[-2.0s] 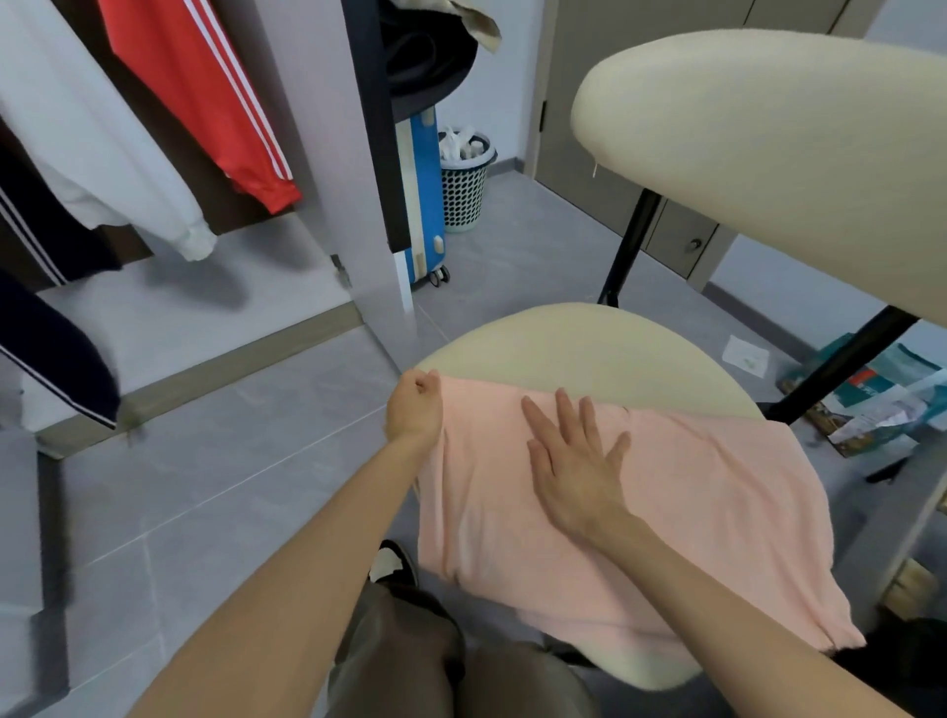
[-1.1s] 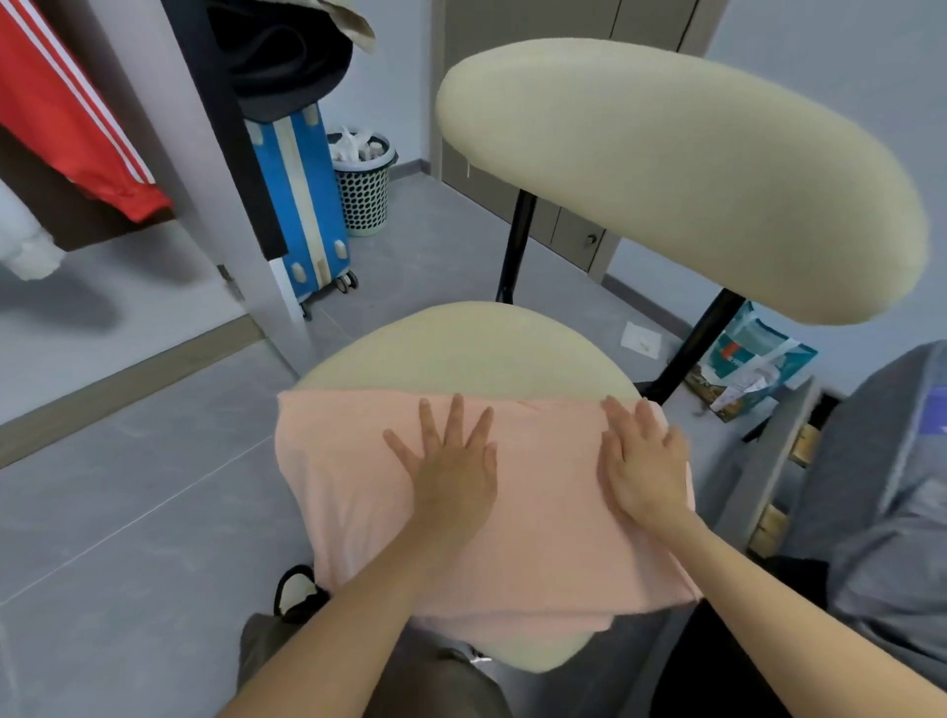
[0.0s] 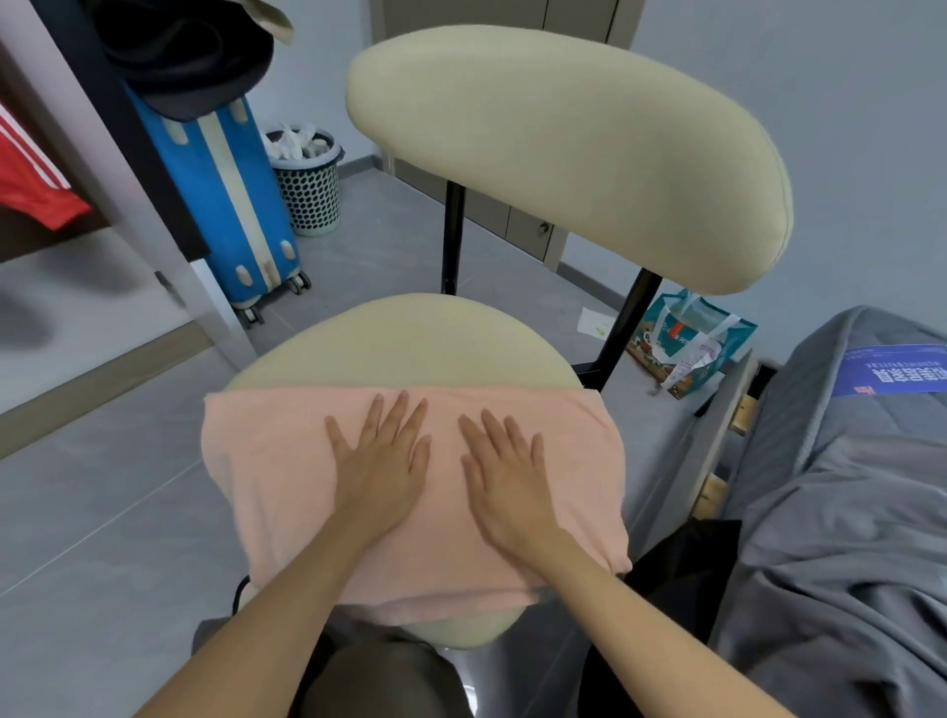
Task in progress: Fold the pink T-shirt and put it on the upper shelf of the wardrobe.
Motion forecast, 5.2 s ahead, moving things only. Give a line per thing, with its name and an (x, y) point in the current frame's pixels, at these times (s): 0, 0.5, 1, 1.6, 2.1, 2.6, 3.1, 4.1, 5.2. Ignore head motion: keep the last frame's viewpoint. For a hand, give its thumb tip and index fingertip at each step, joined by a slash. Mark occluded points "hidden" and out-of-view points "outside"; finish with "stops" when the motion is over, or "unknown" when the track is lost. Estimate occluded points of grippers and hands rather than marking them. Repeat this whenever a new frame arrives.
pink T-shirt: (429, 496) (428, 498) (427, 488) (430, 487) (436, 489) (452, 484) (415, 496) (318, 628) (458, 490)
left hand: (422, 432)/(420, 394) (370, 418)/(369, 381) (379, 410)/(384, 376) (365, 397)/(374, 395) (331, 463)/(331, 458) (425, 395)/(415, 407) (383, 359)/(382, 367) outside (336, 537)/(312, 542)
right hand: (473, 450)/(467, 412) (548, 415)/(564, 390) (424, 619)/(395, 548) (489, 611)/(461, 589) (540, 499)/(533, 500) (531, 462)/(569, 477) (542, 428)/(536, 429) (578, 371)/(587, 322) (581, 528)/(577, 510)

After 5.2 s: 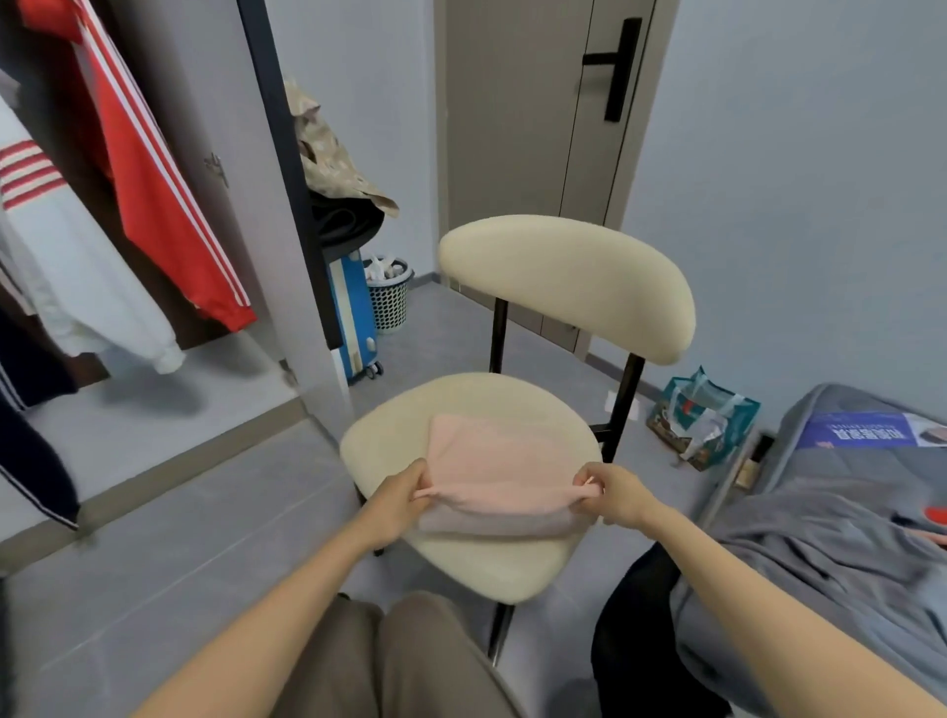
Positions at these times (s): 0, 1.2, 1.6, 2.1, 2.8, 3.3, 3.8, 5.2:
pink T-shirt: (503, 474) (499, 491) (501, 487) (499, 497) (494, 493) (480, 473) (342, 354) outside
left hand: (430, 501)/(422, 494) (431, 428)/(427, 439) (481, 444)/(482, 420) (472, 466)/(464, 440) (448, 461)/(423, 446) (424, 436)/(418, 425) (254, 291)/(253, 304) outside
right hand: (580, 504)/(577, 492) (565, 440)/(566, 445) (513, 451)/(509, 432) (521, 470)/(528, 447) (536, 467)/(566, 452) (519, 430)/(542, 412) (382, 275)/(409, 267) outside

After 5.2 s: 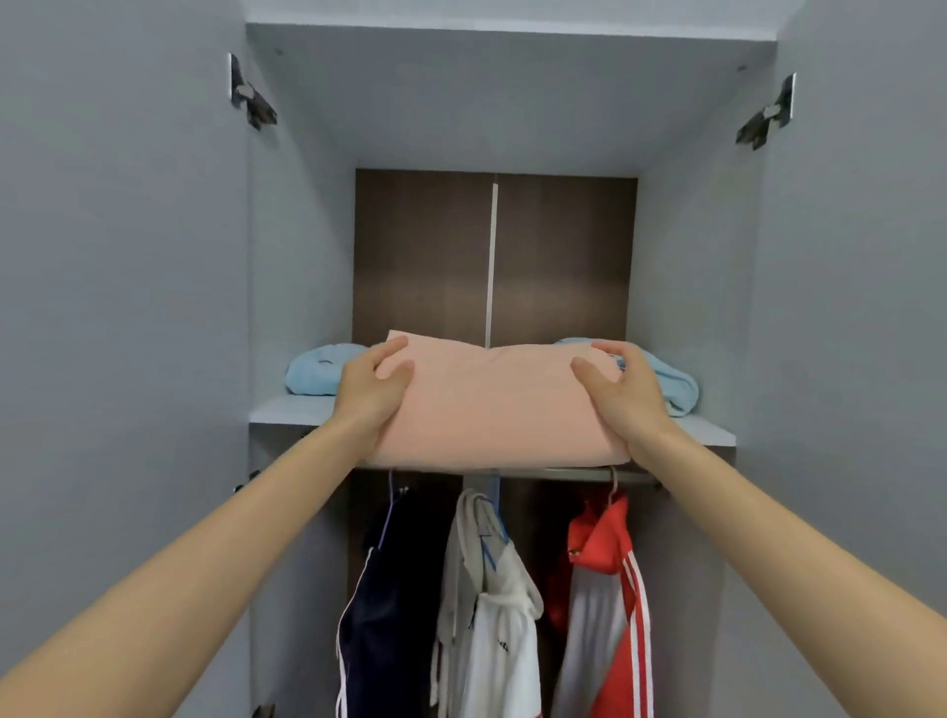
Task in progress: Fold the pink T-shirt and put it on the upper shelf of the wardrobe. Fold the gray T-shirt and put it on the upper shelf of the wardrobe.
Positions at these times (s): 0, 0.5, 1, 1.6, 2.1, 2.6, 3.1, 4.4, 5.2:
pink T-shirt: (499, 404) (552, 334) (598, 327) (598, 347) (601, 361) (610, 352) stops
left hand: (402, 357)/(402, 332) (495, 297)/(498, 282) (586, 298)/(595, 288) (606, 318)/(610, 318) (608, 336)/(616, 343) (597, 313)/(614, 303) (597, 376)/(614, 356) unknown
right hand: (577, 355)/(590, 344) (613, 304)/(624, 296) (645, 320)/(648, 315) (615, 316)/(634, 321) (598, 343)/(608, 346) (626, 315)/(633, 310) (634, 413)/(633, 399) unknown

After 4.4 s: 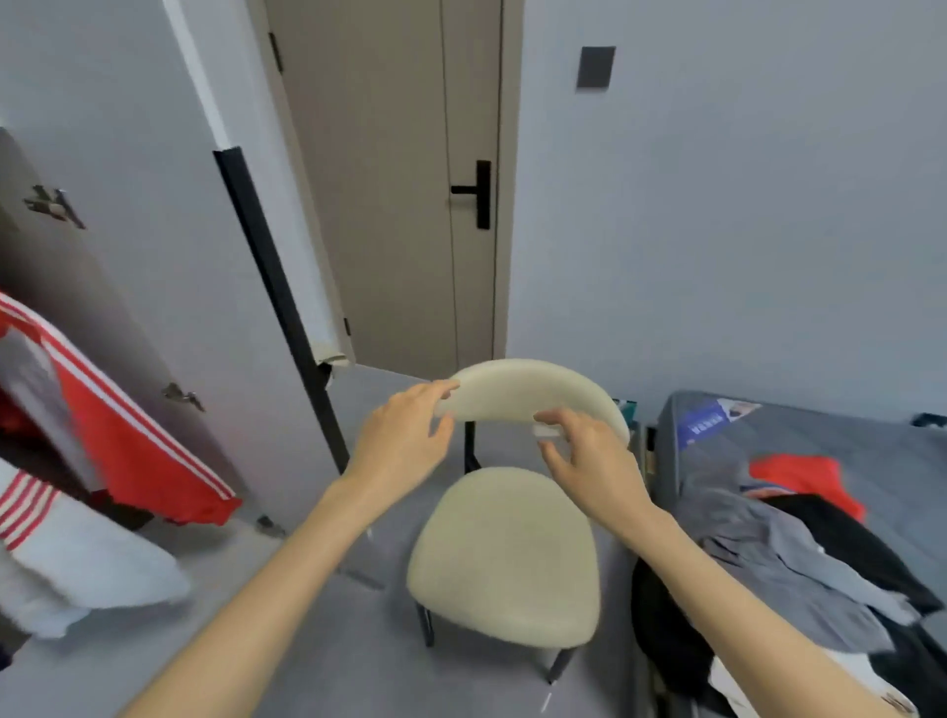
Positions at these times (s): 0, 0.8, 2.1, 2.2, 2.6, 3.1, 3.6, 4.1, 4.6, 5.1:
gray printed T-shirt: (777, 563) (777, 563) (754, 558) (744, 550) (724, 564) (708, 511) (612, 400) (489, 382) (429, 504) (370, 474)
left hand: (453, 403)/(459, 371) (707, 509)/(707, 492) (740, 525)/(728, 514) (746, 514)/(718, 514) (706, 542)/(704, 548) (677, 458)/(677, 476) (551, 333)/(553, 325) (402, 348)/(391, 346) (411, 299)/(415, 335) (148, 317)/(180, 350)
right hand: (543, 435)/(537, 412) (785, 581)/(780, 565) (774, 550)/(785, 550) (759, 557)/(767, 554) (778, 587)/(769, 579) (713, 478)/(712, 490) (621, 308)/(604, 324) (505, 226)/(483, 235) (426, 403)/(402, 384) (406, 348)/(403, 365)

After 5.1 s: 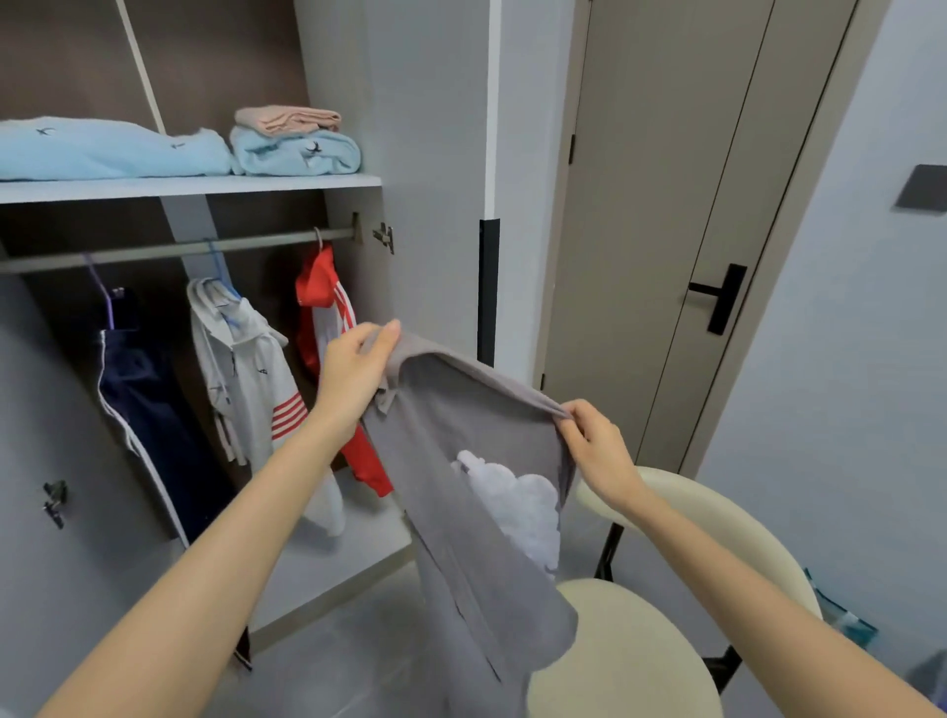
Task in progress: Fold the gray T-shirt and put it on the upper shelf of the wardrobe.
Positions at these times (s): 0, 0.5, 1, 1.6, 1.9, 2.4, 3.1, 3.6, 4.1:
gray printed T-shirt: (481, 503) (553, 514) (499, 534) (517, 513) (579, 532) (523, 518) (592, 540) (611, 556) (513, 531)
left hand: (395, 321)/(402, 349) (513, 397)/(522, 388) (499, 330)/(514, 337) (505, 452)/(504, 376) (554, 401)/(558, 377) (563, 367)/(571, 361) (532, 421)/(540, 361) (612, 408)/(604, 414) (570, 361)/(574, 360)
right hand: (562, 415)/(553, 428) (550, 361)/(543, 367) (539, 472)/(546, 468) (510, 372)/(524, 403) (560, 349)/(568, 355) (567, 497)/(554, 514) (566, 414)/(563, 415) (637, 433)/(637, 423) (567, 551)/(576, 551)

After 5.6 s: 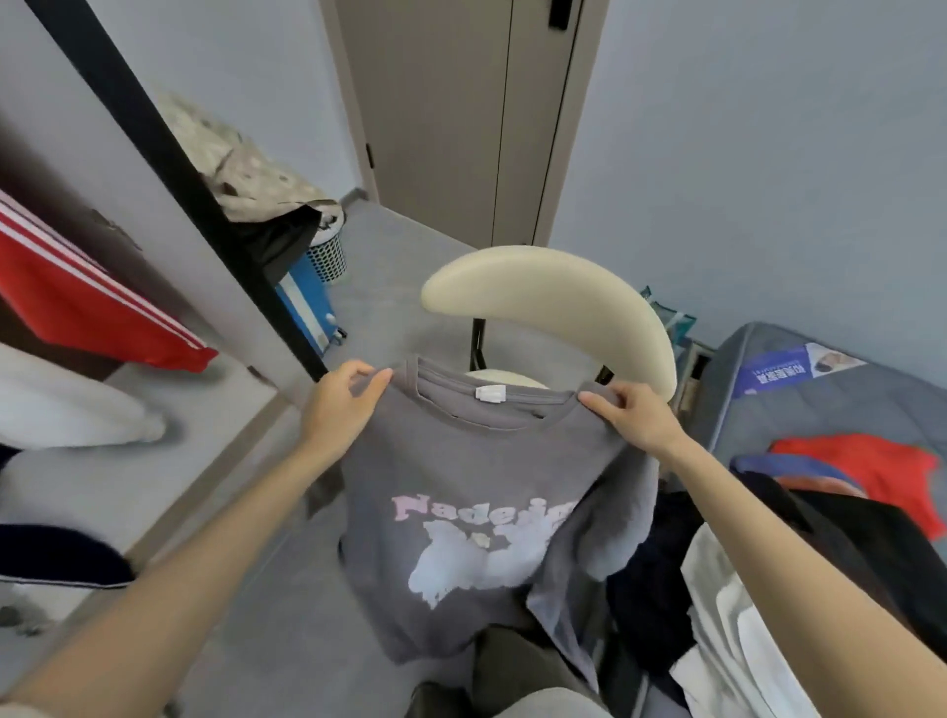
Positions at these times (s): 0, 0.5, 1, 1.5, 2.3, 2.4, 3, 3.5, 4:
gray printed T-shirt: (481, 511) (491, 433) (479, 443) (478, 462) (487, 462) (481, 460) (476, 450) (490, 464) (494, 459)
left hand: (387, 366)/(378, 377) (419, 342)/(413, 351) (422, 394)/(413, 378) (411, 446)/(393, 430) (411, 437)/(396, 441) (400, 435)/(391, 442) (427, 377)/(426, 379) (432, 464)/(415, 440) (429, 492)/(435, 485)
right hand: (579, 392)/(623, 412) (555, 382)/(562, 377) (506, 417)/(502, 398) (500, 442)/(495, 432) (465, 435)/(456, 419) (453, 425)/(441, 407) (473, 390)/(469, 383) (455, 405)/(461, 401) (476, 405)/(476, 403)

